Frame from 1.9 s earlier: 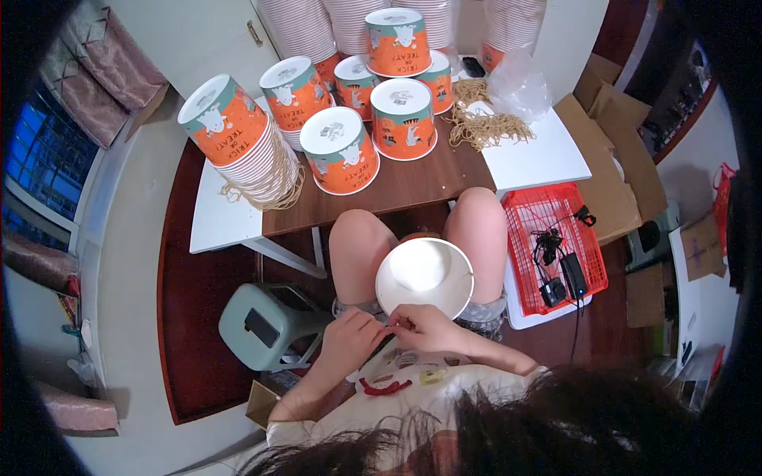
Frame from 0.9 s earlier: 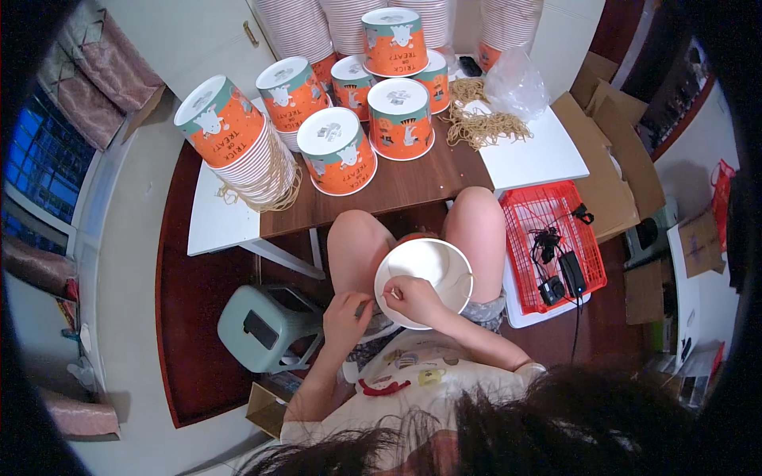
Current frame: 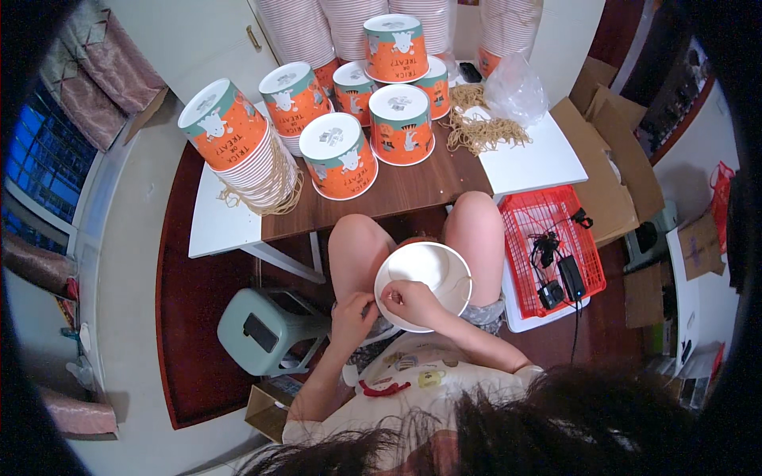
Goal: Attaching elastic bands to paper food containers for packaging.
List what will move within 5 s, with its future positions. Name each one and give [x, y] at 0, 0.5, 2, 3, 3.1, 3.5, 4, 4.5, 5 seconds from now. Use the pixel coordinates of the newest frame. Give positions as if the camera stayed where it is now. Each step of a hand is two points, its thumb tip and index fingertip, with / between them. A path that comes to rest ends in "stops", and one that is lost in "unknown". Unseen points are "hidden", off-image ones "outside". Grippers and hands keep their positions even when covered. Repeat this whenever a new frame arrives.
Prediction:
orange Halloween paper bucket: [424, 283] [423, 282] [424, 274] [424, 262] stops
tan elastic string: [441, 287] [380, 298] [391, 249] [409, 255] [409, 255] [382, 270] [380, 279] stops
left hand: [374, 304]/[372, 297] [349, 302]/[351, 300] [387, 261]/[388, 260] [375, 268]/[378, 268] [376, 270]/[377, 268] [377, 270]/[372, 266] [371, 285]/[368, 278] [368, 281]/[365, 276] [378, 280]/[375, 275]
right hand: [385, 301]/[387, 296] [397, 306]/[396, 291] [390, 237]/[387, 225] [388, 296]/[392, 293] [375, 307]/[382, 303] [381, 277]/[381, 271] stops

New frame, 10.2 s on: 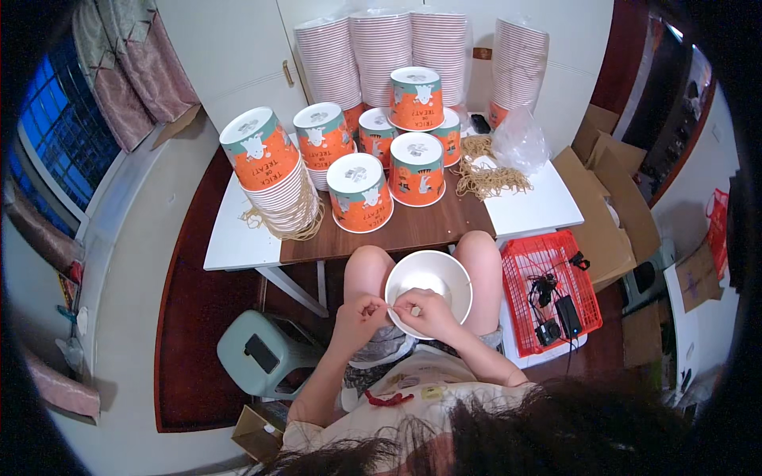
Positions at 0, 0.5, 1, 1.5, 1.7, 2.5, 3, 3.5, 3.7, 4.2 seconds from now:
orange Halloween paper bucket: [429, 292] [428, 291] [428, 292] [428, 298] [429, 297] [429, 294] [429, 298] [427, 315] stops
tan elastic string: [391, 307] [390, 305] [397, 312] [402, 286] [403, 286] [402, 316] [390, 330] [384, 356] stops
left hand: [384, 308]/[384, 305] [375, 305]/[374, 301] [378, 308]/[376, 303] [398, 298]/[397, 287] [400, 294]/[397, 286] [377, 325]/[370, 319] [388, 344]/[393, 345] [383, 333]/[384, 340] stops
right hand: [399, 309]/[399, 307] [400, 312]/[401, 309] [414, 318]/[415, 317] [410, 291]/[400, 275] [413, 290]/[402, 272] [426, 328]/[415, 309] [403, 373]/[398, 365] [404, 399]/[393, 389] [404, 404]/[388, 394] [408, 404]/[388, 394]

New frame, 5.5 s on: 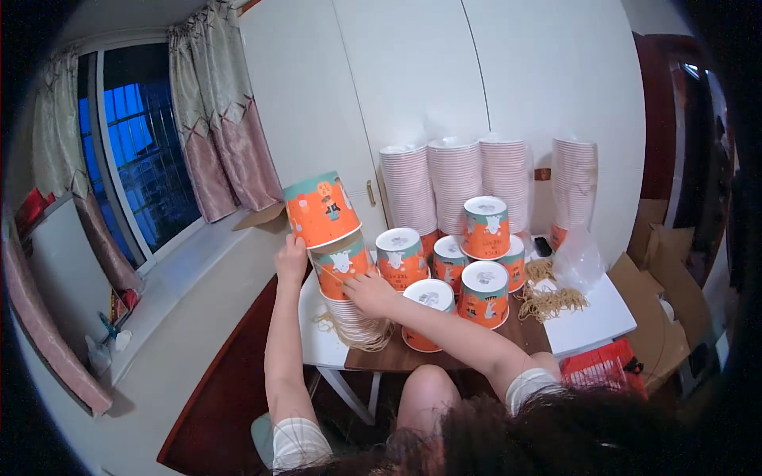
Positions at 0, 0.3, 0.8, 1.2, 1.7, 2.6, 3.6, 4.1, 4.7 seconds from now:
orange Halloween paper bucket: [321, 211] [335, 241] [341, 260] stops
orange Halloween paper bucket: [427, 312] [427, 312] [427, 312] [428, 314] [443, 369] [443, 422] [472, 416] stops
tan elastic string: [332, 270] [356, 303] hidden hidden hidden hidden hidden hidden [451, 425]
tan elastic string: hidden hidden hidden hidden hidden hidden [529, 302] [525, 343] [451, 425]
left hand: [298, 245]/[297, 246] [311, 282]/[310, 275] [346, 249]/[338, 234] [352, 257]/[342, 236] [400, 385]/[398, 344] [408, 423]/[405, 426] [461, 390]/[456, 369] [473, 396]/[476, 395] [444, 439]/[448, 427]
right hand: [357, 302]/[346, 288] [371, 323]/[361, 309] [403, 332]/[395, 319] [436, 319]/[436, 312] [470, 327]/[466, 330] [530, 316]/[528, 313] [542, 239]/[541, 247] [597, 266]/[590, 275] [448, 438]/[449, 416]

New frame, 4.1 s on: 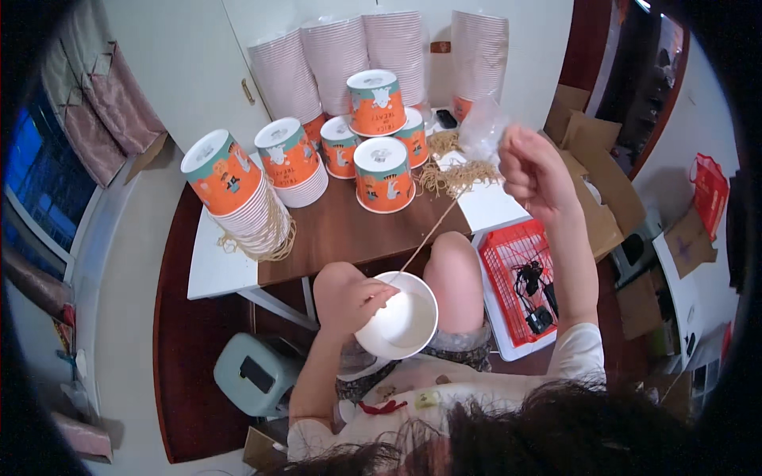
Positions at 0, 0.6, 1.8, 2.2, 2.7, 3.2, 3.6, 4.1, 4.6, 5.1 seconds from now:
orange Halloween paper bucket: [398, 315] [394, 311] [405, 317] [413, 323] stops
tan elastic string: [433, 231] [378, 329] [377, 319] [382, 323] [376, 329] [377, 331] [377, 334] [373, 325] stops
left hand: [391, 294]/[394, 291] [377, 345]/[377, 331] [366, 318]/[362, 308] [376, 338]/[368, 323] [368, 331]/[366, 324] [371, 333]/[370, 330] [371, 337]/[370, 332] [362, 329]/[360, 324] stops
right hand: [514, 140]/[505, 151] [378, 345]/[373, 319] [383, 317]/[380, 320] [386, 323]/[386, 322] [384, 331]/[383, 328] [384, 333]/[382, 330] [379, 333]/[378, 333] [375, 325]/[376, 326] stops

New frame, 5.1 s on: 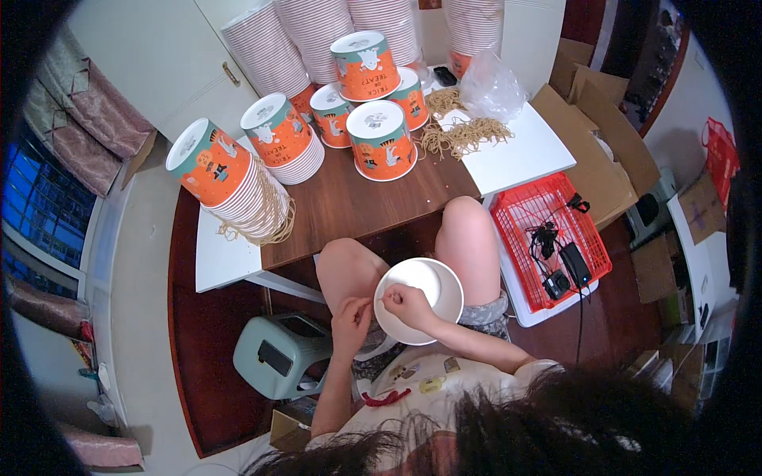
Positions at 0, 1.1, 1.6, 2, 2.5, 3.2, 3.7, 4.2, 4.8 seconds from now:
tan elastic string: [381, 299] [379, 300] [380, 297] [363, 302] [376, 305] [382, 288] [378, 286] [374, 291] [375, 299]
tan elastic string: [381, 299] [379, 300] [380, 297] [363, 302] [376, 305] [382, 288] [378, 286] [374, 291] [375, 299]
left hand: [369, 308]/[367, 300] [368, 306]/[366, 298] [370, 305]/[369, 298] [345, 304]/[345, 303] [353, 289]/[353, 287] [374, 293]/[376, 292] [369, 290]/[372, 291] [370, 295]/[367, 293] [368, 299]/[361, 293]
right hand: [384, 299]/[386, 299] [381, 300]/[383, 300] [384, 301]/[384, 295] [396, 313]/[392, 294] [400, 312]/[397, 307] [392, 290]/[388, 283] [396, 294]/[396, 289] [380, 314]/[379, 309] [380, 302]/[380, 298]

